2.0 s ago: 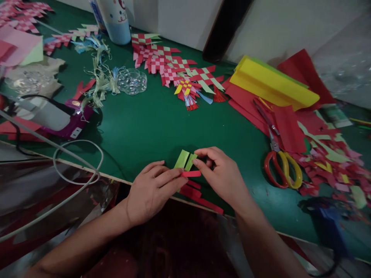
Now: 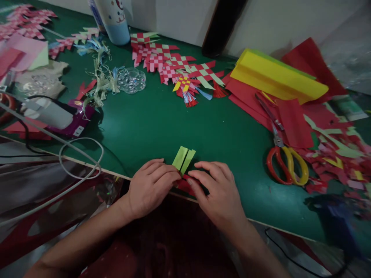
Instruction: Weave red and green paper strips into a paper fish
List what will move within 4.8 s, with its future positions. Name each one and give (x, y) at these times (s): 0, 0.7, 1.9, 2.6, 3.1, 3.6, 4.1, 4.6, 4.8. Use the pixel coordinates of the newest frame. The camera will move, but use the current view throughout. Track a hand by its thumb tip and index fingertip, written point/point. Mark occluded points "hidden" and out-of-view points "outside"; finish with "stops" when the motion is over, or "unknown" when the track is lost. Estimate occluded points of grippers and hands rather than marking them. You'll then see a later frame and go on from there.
right hand: (192, 177)/(189, 175) (190, 192)/(182, 187) (190, 192)/(181, 187) (191, 156)/(189, 154) (194, 177)/(193, 181) (197, 160)/(191, 160) (189, 149)/(189, 152) (195, 148)/(193, 153) (192, 151)/(188, 152)

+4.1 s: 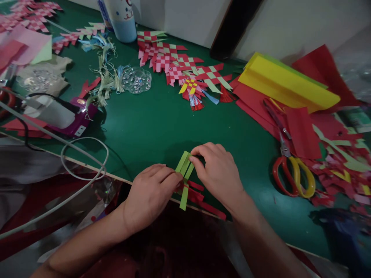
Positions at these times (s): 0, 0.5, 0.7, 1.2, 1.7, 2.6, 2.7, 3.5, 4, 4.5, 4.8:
left hand: (179, 182)/(181, 181) (178, 181)/(181, 181) (179, 182)/(181, 181) (174, 179)/(179, 181) (177, 179)/(181, 171) (176, 181)/(182, 178) (176, 180)/(183, 177) (181, 183)/(184, 179) (181, 183)/(187, 178) (181, 184)/(188, 183) (184, 184)/(185, 179)
right hand: (193, 155)/(193, 157) (200, 155)/(198, 160) (197, 158)/(193, 158) (208, 181)/(198, 182) (200, 217)/(190, 215) (213, 169)/(206, 165) (209, 180)/(202, 173) (201, 186)/(198, 191) (204, 174)/(197, 171) (197, 168)/(194, 160) (195, 180)/(191, 173)

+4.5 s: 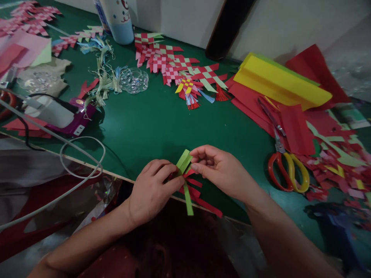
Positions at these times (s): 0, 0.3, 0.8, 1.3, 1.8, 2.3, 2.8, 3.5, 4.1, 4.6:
right hand: (193, 164)/(190, 157) (190, 175)/(186, 169) (195, 175)/(186, 167) (195, 183)/(191, 169) (194, 197)/(187, 196) (194, 194)/(183, 197) (197, 202)/(185, 197) (200, 186)/(197, 188) (197, 177)/(195, 186) (197, 176)/(191, 168)

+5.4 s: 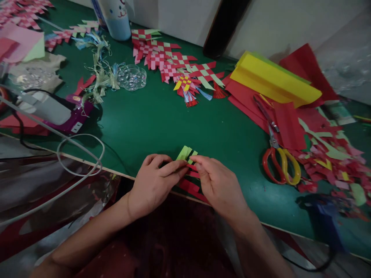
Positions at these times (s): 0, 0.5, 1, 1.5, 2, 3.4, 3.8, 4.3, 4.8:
left hand: (178, 174)/(190, 168) (176, 174)/(188, 166) (175, 175)/(191, 172) (177, 173)/(184, 165) (174, 189)/(178, 181) (174, 189)/(180, 179) (176, 191)/(181, 181) (177, 196)/(182, 178) (185, 190)/(184, 177)
right hand: (200, 165)/(190, 158) (197, 171)/(196, 171) (212, 156)/(205, 147) (194, 189)/(190, 181) (198, 185)/(193, 177) (192, 198)/(193, 184) (208, 187)/(204, 178) (206, 175)/(203, 168) (197, 168)/(195, 165)

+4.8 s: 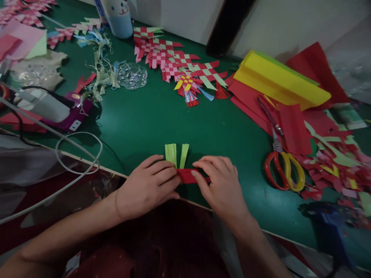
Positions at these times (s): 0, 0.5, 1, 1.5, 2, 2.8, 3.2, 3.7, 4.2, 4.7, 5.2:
left hand: (181, 193)/(182, 179) (182, 174)/(181, 170) (181, 174)/(182, 171) (179, 174)/(181, 170) (178, 175)/(180, 170) (179, 175)/(180, 170) (178, 174)/(179, 170) (177, 173)/(183, 167) (176, 169)/(178, 174) (177, 171)/(178, 177) (177, 172)/(179, 178)
right hand: (196, 170)/(194, 167) (193, 169)/(192, 172) (196, 151)/(191, 144) (199, 168)/(197, 171) (193, 156)/(185, 145) (193, 153)/(185, 155) (190, 167)/(185, 163) (192, 188)/(181, 185) (191, 189)/(178, 185) (199, 179)/(191, 178) (195, 163)/(190, 157)

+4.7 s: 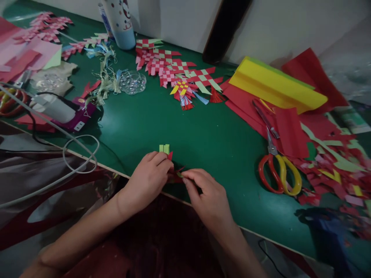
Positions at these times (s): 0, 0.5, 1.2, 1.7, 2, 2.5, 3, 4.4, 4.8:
left hand: (169, 170)/(170, 175) (169, 170)/(170, 176) (170, 171)/(171, 163) (168, 170)/(173, 162) (170, 170)/(175, 164) (173, 171)/(175, 166) (170, 171)/(172, 174) (171, 170)/(175, 169) (173, 174)/(173, 173)
right hand: (189, 178)/(181, 176) (187, 163)/(182, 157) (203, 151)/(198, 145) (184, 168)/(181, 167) (184, 170)/(181, 167) (182, 170)/(181, 172) (189, 153)/(187, 139) (181, 168)/(176, 166) (175, 156)/(172, 154)

